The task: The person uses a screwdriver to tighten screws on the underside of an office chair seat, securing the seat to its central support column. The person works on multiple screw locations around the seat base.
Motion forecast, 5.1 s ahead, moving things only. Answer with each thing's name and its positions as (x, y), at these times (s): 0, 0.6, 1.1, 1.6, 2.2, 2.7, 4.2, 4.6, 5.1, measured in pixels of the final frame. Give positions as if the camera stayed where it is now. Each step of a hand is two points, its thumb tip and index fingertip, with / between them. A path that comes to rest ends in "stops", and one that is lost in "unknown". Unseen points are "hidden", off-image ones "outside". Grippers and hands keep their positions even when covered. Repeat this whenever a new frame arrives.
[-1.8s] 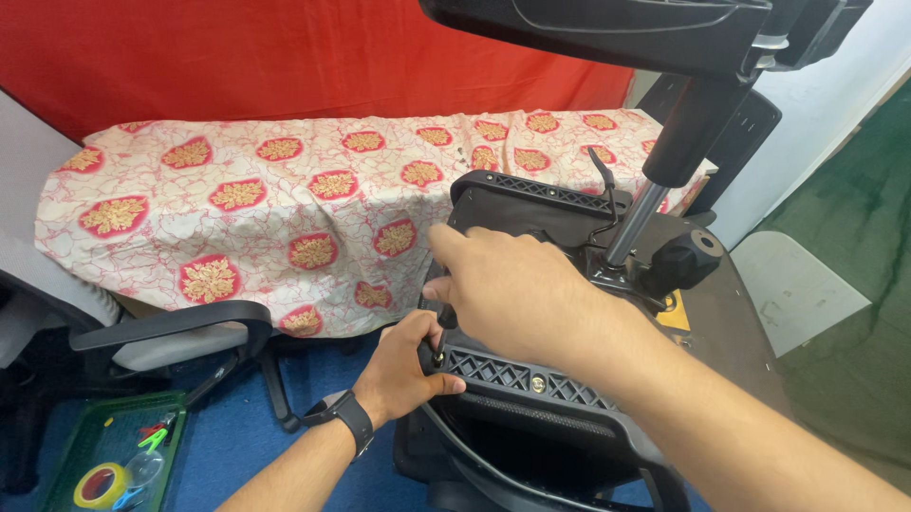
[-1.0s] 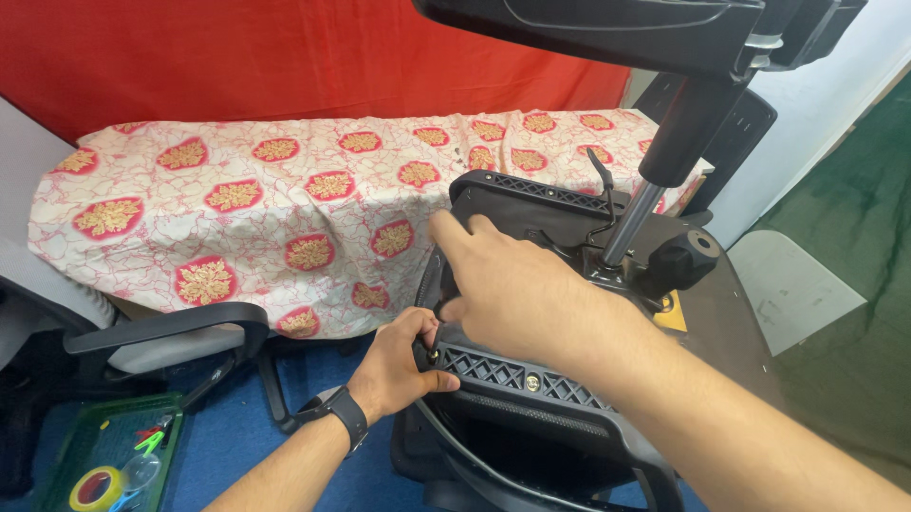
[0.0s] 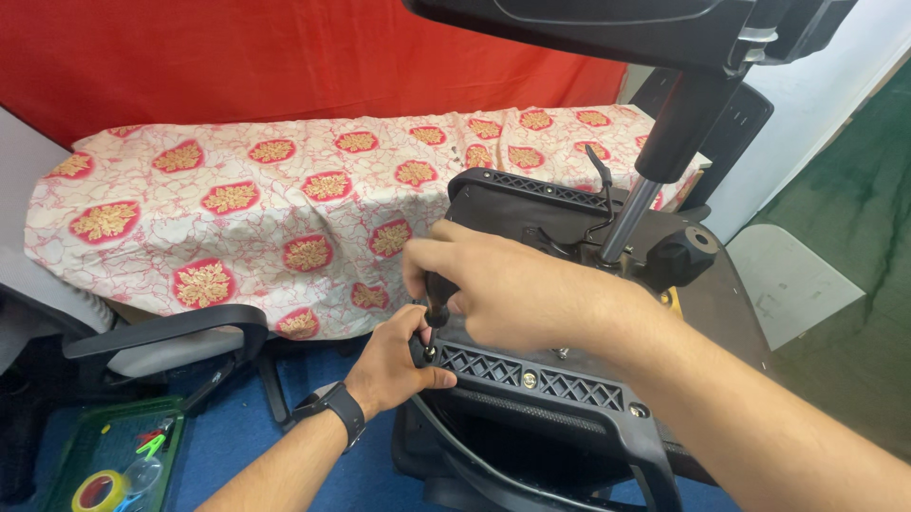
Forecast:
left hand: (451, 385)/(416, 346) (452, 385)/(420, 346) (451, 385)/(421, 344) (450, 384)/(422, 346) (451, 384)/(419, 346) (453, 383)/(421, 343) (444, 356)/(429, 344) stops
right hand: (442, 319)/(417, 292) (435, 309)/(432, 242) (443, 310)/(428, 253) (448, 306)/(413, 262) (437, 287)/(470, 245) (439, 291)/(444, 246) (455, 304)/(431, 281) (444, 292)/(456, 255) (444, 278)/(474, 253)

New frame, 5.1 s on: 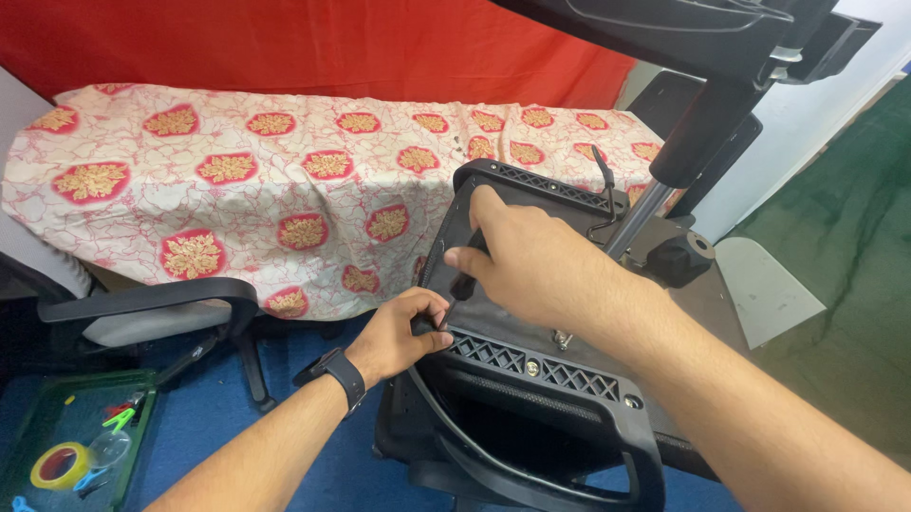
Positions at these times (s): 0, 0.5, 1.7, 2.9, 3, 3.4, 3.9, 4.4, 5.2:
right hand: (462, 261)/(491, 239) (443, 259)/(474, 208) (465, 259)/(486, 227) (468, 255)/(500, 250) (443, 268)/(459, 242) (449, 264)/(473, 245) (464, 258)/(495, 245) (451, 268)/(491, 239) (470, 299)/(444, 275)

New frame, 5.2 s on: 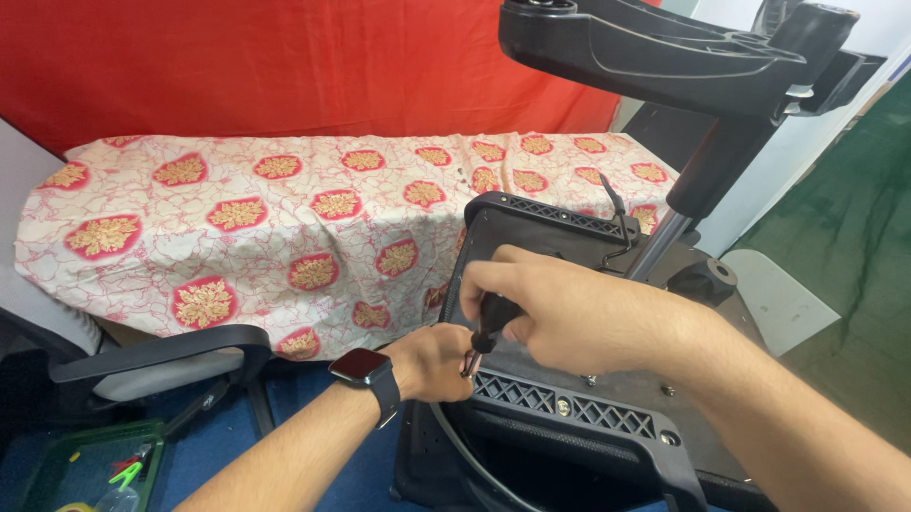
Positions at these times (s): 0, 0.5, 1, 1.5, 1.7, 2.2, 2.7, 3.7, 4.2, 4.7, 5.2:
black-handled screwdriver: (488, 329) (489, 315) (489, 307) (490, 318) (493, 319) (551, 305) (617, 332) (651, 324) (606, 346) (561, 337) (543, 336)
black office chair with gas column: (615, 316) (615, 316) (615, 316) (615, 316) (615, 316) (615, 316) (615, 316) (602, 321) stops
metal screw: (467, 373) (464, 371) (461, 368) (459, 369) (460, 369) hidden hidden (514, 308) stops
left hand: (464, 381)/(462, 373) (466, 381)/(463, 373) (464, 375)/(462, 373) (464, 378)/(461, 370) (463, 377)/(460, 369) (468, 371)/(456, 366) (479, 321)/(467, 315) (498, 429)/(509, 379) (480, 403)/(494, 362) (473, 387)/(491, 345) (483, 394)/(498, 352)
right hand: (505, 350)/(475, 324) (494, 334)/(466, 272) (478, 319)/(470, 251) (490, 319)/(485, 269) (493, 296)/(512, 278) (564, 286)/(581, 286) (652, 324)/(658, 324) (679, 291)/(681, 297) (604, 316)/(630, 315) (560, 317)/(585, 304) (531, 299)/(572, 292)

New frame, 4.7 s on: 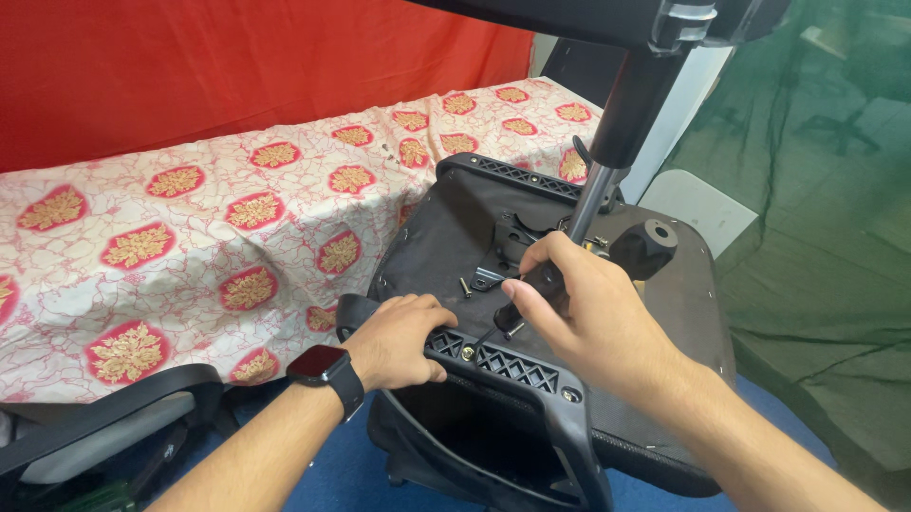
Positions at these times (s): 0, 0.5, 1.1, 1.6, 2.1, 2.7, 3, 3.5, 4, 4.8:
black-handled screwdriver: (512, 310) (494, 314) (477, 307) (474, 300) (470, 307) (467, 314) (474, 299) (467, 315) (465, 314) (477, 301)
black office chair with gas column: (552, 284) (552, 284) (546, 284) (534, 285) stops
left hand: (439, 373)/(449, 326) (450, 378)/(457, 332) (453, 375)/(462, 331) (457, 371)/(455, 344) (455, 371)/(454, 346) (442, 365)/(451, 351) stops
right hand: (508, 290)/(531, 271) (474, 278)/(515, 262) (470, 314)/(450, 277) (489, 300)/(466, 278) (460, 293)/(486, 271) (454, 297)/(487, 270) (480, 307)/(471, 275) (464, 309)/(476, 278) (456, 294)/(492, 277) (481, 312)/(468, 284)

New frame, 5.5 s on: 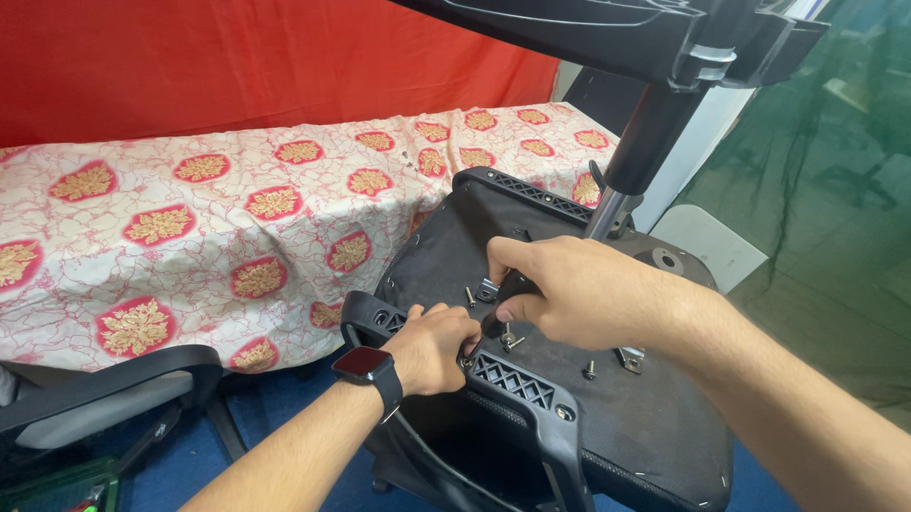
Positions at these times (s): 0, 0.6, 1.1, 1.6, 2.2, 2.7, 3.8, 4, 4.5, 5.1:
right hand: (506, 320)/(511, 288) (490, 317)/(497, 283) (494, 299)/(497, 277) (492, 317)/(465, 271) (494, 290)/(536, 269) (522, 280)/(553, 277) (486, 319)/(457, 239) (518, 288)/(539, 280) (496, 325)/(465, 300) (485, 296)/(505, 238)

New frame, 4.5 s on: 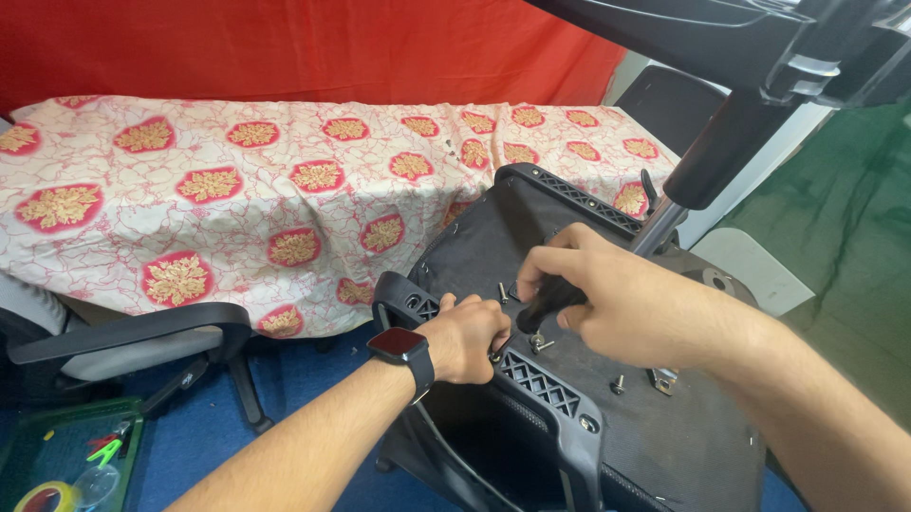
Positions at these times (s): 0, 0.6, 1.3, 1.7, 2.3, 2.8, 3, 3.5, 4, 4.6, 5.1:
black-handled screwdriver: (541, 307) (539, 319) (532, 321) (528, 330) (544, 318) (537, 315) (538, 323) (523, 332) (541, 316) stops
left hand: (476, 365)/(487, 357) (481, 372)/(495, 351) (473, 363)/(488, 354) (475, 363)/(489, 353) (473, 363)/(489, 356) (475, 357)/(489, 354) (475, 361)/(489, 354) (479, 362)/(490, 352) (478, 361)/(492, 354) (478, 359)/(492, 351) (496, 382)/(489, 357)
right hand: (535, 327)/(505, 298) (525, 296)/(549, 241) (550, 301)/(585, 297) (547, 314)/(590, 299) (556, 330)/(547, 295) (527, 332)/(496, 292) (549, 307)/(590, 297) (533, 321)/(545, 306) (551, 328)/(534, 301) (550, 321)/(528, 270) (550, 333)/(523, 274)

